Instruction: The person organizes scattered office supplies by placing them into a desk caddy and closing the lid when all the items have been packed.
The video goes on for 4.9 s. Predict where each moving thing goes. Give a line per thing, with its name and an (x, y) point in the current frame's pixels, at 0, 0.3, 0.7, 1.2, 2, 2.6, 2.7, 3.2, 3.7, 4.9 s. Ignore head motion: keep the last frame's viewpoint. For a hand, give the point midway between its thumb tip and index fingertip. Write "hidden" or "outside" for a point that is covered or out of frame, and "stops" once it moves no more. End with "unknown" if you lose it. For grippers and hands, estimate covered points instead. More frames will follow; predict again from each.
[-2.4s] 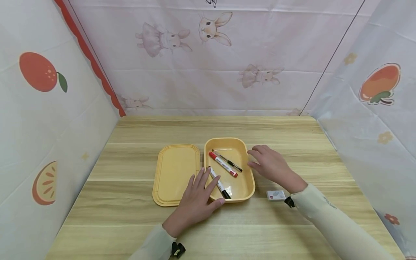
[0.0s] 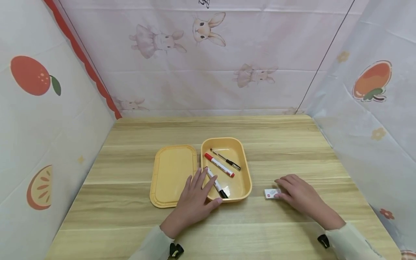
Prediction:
small white staple box: (273, 194) (273, 193) (273, 194) (272, 192) (271, 177) (263, 168) (262, 167) (254, 163) (244, 163) (225, 169)
right hand: (272, 188) (273, 191) (274, 193) (274, 193) (273, 179) (266, 170) (264, 169) (256, 165) (247, 164) (227, 169)

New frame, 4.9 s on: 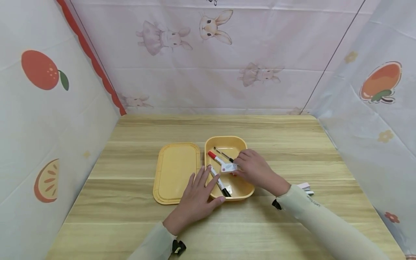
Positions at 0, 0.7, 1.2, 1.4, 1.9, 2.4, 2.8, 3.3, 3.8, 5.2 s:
small white staple box: (229, 168) (233, 176) stops
right hand: (231, 168) (232, 170) (235, 166) (237, 165) (246, 165) (255, 165) (264, 166) (275, 169) (289, 176) (303, 190)

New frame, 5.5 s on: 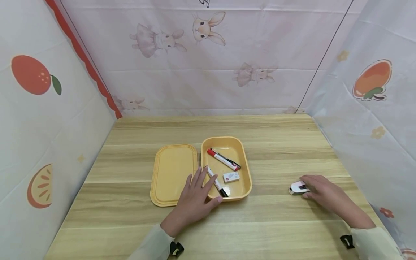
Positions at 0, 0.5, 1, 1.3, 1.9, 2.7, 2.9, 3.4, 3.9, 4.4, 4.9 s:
white mini stapler: (300, 188) (300, 189) (300, 189) (297, 187) (294, 179) (279, 165) (274, 161) (264, 157) (250, 156) (241, 157) (231, 159)
right hand: (298, 187) (298, 190) (298, 190) (298, 187) (293, 180) (279, 167) (274, 164) (263, 159) (250, 158) (241, 159) (231, 161)

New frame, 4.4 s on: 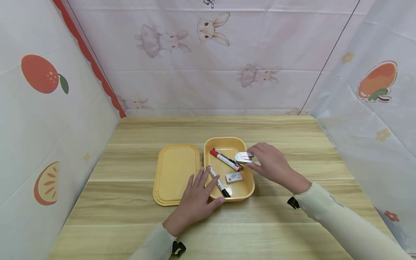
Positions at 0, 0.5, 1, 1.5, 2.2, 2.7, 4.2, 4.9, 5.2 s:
white mini stapler: (244, 157) (234, 159) (228, 162) (226, 166) stops
right hand: (244, 160) (234, 161) (228, 163) (225, 167) (224, 168) (222, 168) (228, 167) (224, 160) (219, 158)

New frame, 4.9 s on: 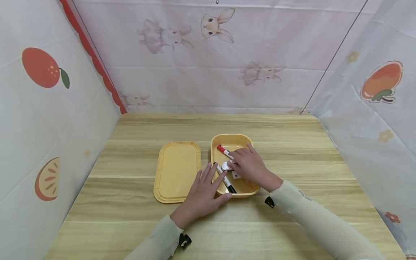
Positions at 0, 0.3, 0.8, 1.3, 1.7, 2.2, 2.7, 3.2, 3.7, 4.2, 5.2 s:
right hand: (226, 159) (221, 157) (209, 152) (193, 153) (186, 156) (189, 160) (194, 164) (196, 165) (197, 168) (197, 169) (193, 158)

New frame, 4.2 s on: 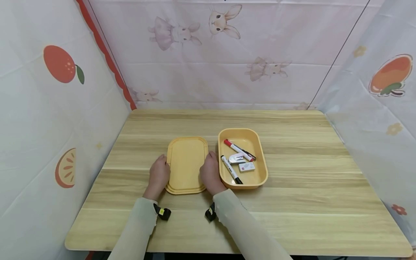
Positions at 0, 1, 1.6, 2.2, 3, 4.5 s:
yellow plastic lid: (187, 165) (183, 159) (200, 146) (220, 149) (242, 146) (239, 144)
left hand: (165, 160) (160, 159) (176, 144) (195, 141) (214, 141) (212, 140)
right hand: (205, 162) (201, 151) (222, 141) (242, 143) (263, 136) (260, 160)

